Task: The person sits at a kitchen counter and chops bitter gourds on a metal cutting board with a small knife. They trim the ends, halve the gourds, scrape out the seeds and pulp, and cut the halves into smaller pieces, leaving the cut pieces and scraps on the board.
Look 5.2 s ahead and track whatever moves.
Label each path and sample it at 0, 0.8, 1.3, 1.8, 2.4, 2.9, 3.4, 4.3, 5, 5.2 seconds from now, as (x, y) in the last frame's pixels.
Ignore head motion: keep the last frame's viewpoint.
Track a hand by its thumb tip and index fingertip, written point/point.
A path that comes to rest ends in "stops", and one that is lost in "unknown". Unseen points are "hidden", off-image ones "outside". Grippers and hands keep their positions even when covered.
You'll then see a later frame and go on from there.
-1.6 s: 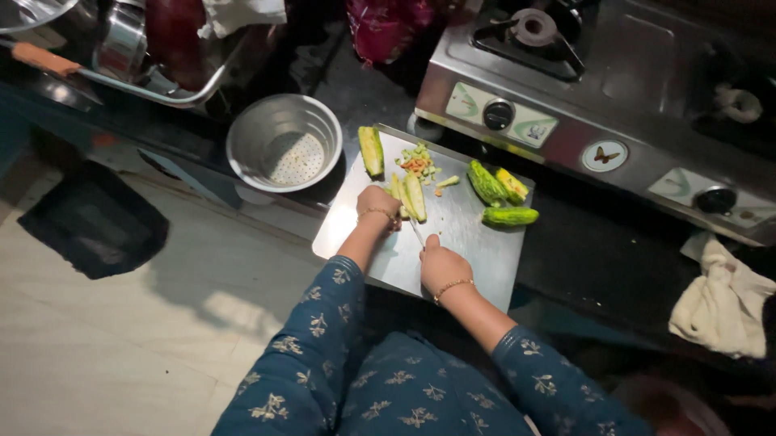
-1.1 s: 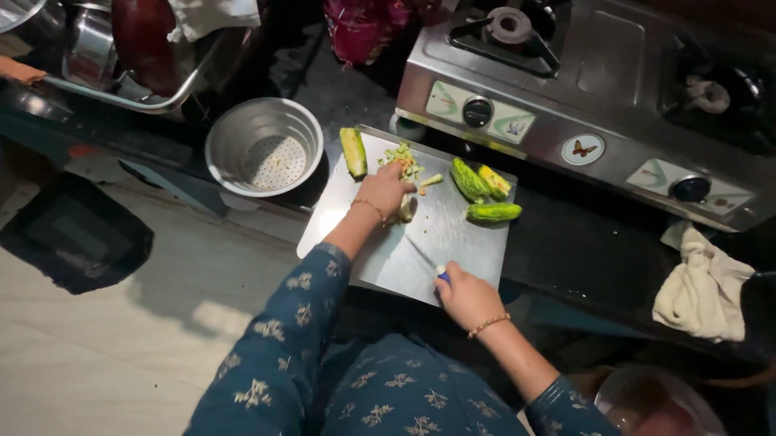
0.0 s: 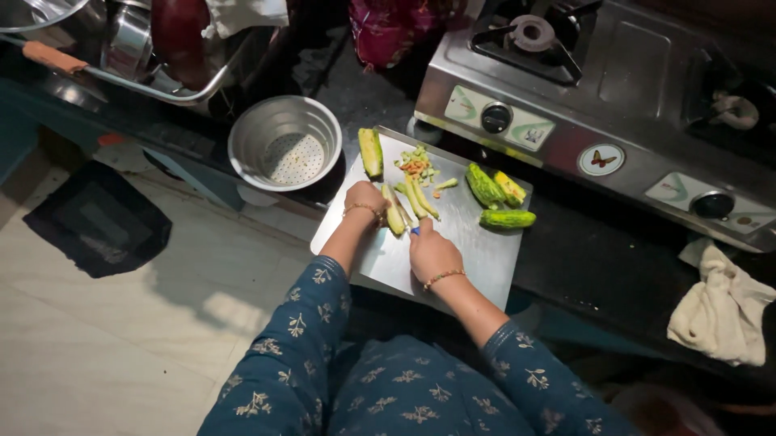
small knife with blue handle: (407, 218) (397, 207) (402, 218) (407, 229) (404, 223) (402, 216) (415, 241) (427, 242) (407, 215) (406, 210)
green bitter gourd half: (370, 153) (370, 153) (370, 153) (370, 153) (370, 153) (370, 153) (370, 153) (374, 154) (392, 202) (392, 201)
pale bitter gourd wedge: (392, 211) (393, 212) (395, 214) (396, 211) (397, 212) (394, 204) (396, 199) (420, 215) hidden hidden
left hand: (390, 202)/(377, 197) (391, 200)/(376, 198) (388, 200)/(376, 198) (393, 213)/(380, 209) (398, 216)/(383, 211) (399, 221)/(382, 207) (395, 219)/(384, 214) (373, 162)/(362, 163) (388, 195)/(373, 197) (387, 195)/(378, 192)
right hand: (411, 235)/(424, 232) (409, 233)/(413, 226) (419, 245)/(421, 239) (409, 245)/(420, 243) (406, 241)/(417, 240) (407, 235)/(415, 231) (422, 267)/(433, 264) (429, 257)/(443, 254) (413, 231)/(424, 230) (410, 230)/(422, 229)

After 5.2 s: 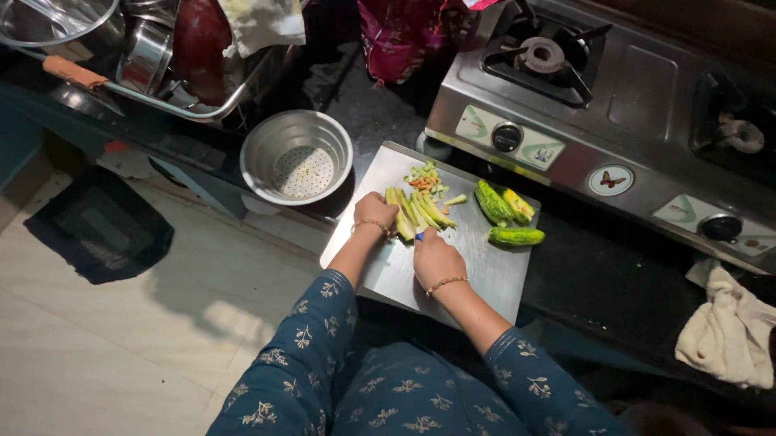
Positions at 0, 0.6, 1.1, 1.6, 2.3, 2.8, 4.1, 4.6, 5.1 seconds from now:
small knife with blue handle: (413, 223) (419, 241) (424, 256) (426, 253) (407, 221) (400, 215) (436, 275) (404, 272) (418, 235)
green bitter gourd half: (399, 213) (396, 207) (402, 220) (394, 220) (398, 221) (394, 220) (397, 222) (400, 233) (383, 215)
left hand: (394, 207)/(385, 203) (390, 210)/(386, 205) (390, 208)/(386, 202) (391, 212)/(379, 203) (386, 205)/(382, 200) (386, 205)/(379, 201) (379, 202)/(376, 190) (414, 207)/(421, 208) (374, 213)/(371, 210)
right hand: (417, 242)/(429, 242) (409, 224)/(414, 225) (428, 273)/(438, 272) (435, 277)/(449, 279) (411, 239)/(425, 242) (404, 234)/(417, 236) (447, 300)/(461, 301) (416, 294)/(429, 292) (421, 252)/(436, 251)

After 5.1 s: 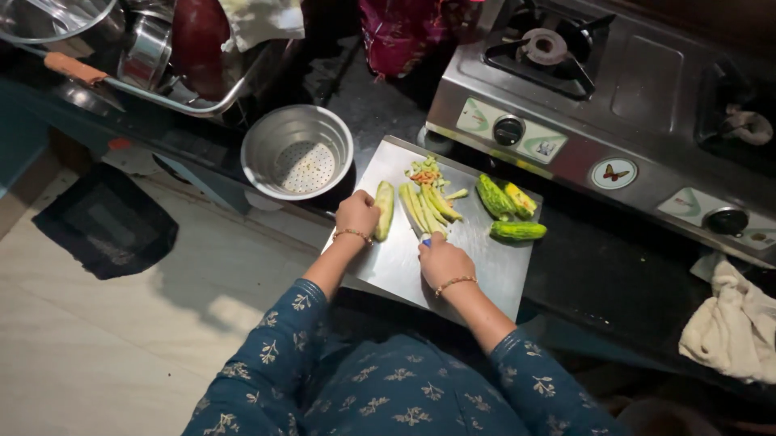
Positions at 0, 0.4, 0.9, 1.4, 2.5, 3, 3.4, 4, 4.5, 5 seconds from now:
small knife with blue handle: (418, 230) (398, 221) hidden hidden (422, 243) (410, 237) (392, 222) (393, 227) (394, 232) (396, 235)
right hand: (421, 248)/(436, 247) (403, 238)/(416, 237) (400, 232)/(406, 233) (406, 250)/(416, 248) (428, 259)/(442, 260) (415, 252)/(429, 253) (396, 240)/(410, 238) (401, 233)/(404, 230) (399, 246)/(409, 246) (405, 249)/(413, 247)

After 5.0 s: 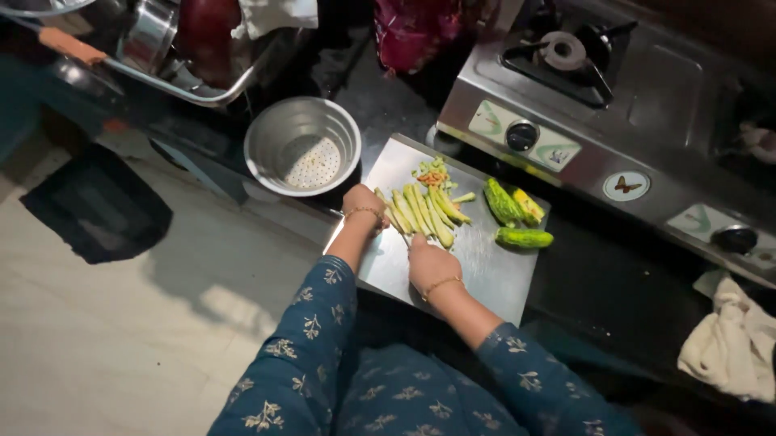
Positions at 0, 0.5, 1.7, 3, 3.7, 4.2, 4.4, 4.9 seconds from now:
small knife with blue handle: (403, 235) (455, 259) (512, 234) (525, 222) (423, 217) (421, 215) (418, 216) (408, 214)
pale bitter gourd strips: (438, 210) (438, 210) (469, 198) (461, 203) stops
yellowish bitter gourd piece: (527, 206) (527, 206) (527, 206) (503, 171) (401, 198) stops
left hand: (379, 199)/(375, 207) (377, 208)/(373, 212) (441, 190)/(436, 184) (488, 164)/(481, 152) (398, 204)/(386, 178) (404, 206)/(396, 179) stops
right hand: (412, 249)/(419, 247) (462, 282)/(475, 281) (512, 253)/(526, 257) (519, 237)/(531, 232) (428, 238)/(437, 230) (427, 235)/(436, 232) (424, 239)/(436, 236) (409, 227)/(422, 227)

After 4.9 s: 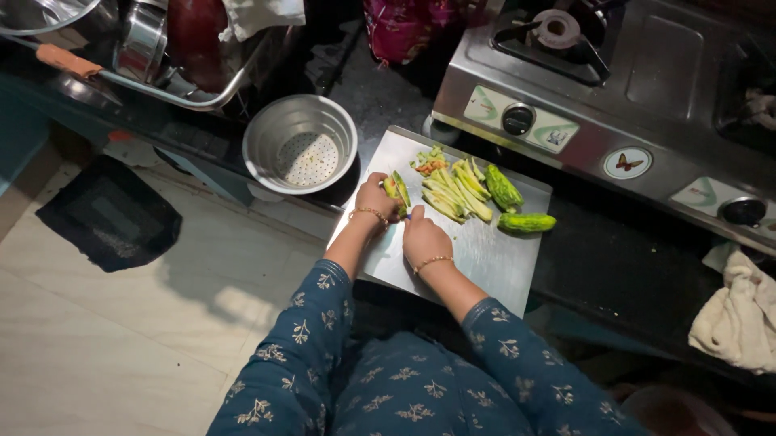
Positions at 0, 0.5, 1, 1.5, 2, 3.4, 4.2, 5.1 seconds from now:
small knife with blue handle: (404, 208) (403, 210) (412, 225) (418, 234) (425, 235) (417, 197) (415, 219) hidden
left hand: (400, 203)/(388, 180) (401, 204)/(385, 181) (401, 204)/(388, 180) (400, 200)/(390, 178) (388, 193)/(381, 173) (391, 188)/(391, 168) (395, 192)/(391, 178) (401, 193)/(395, 185)
right hand: (405, 222)/(418, 221) (405, 221)/(416, 220) (411, 235)/(421, 234) (423, 253)/(434, 253) (434, 256)/(447, 256) (421, 214)/(433, 216) (420, 238)/(434, 239) (419, 227)/(432, 226)

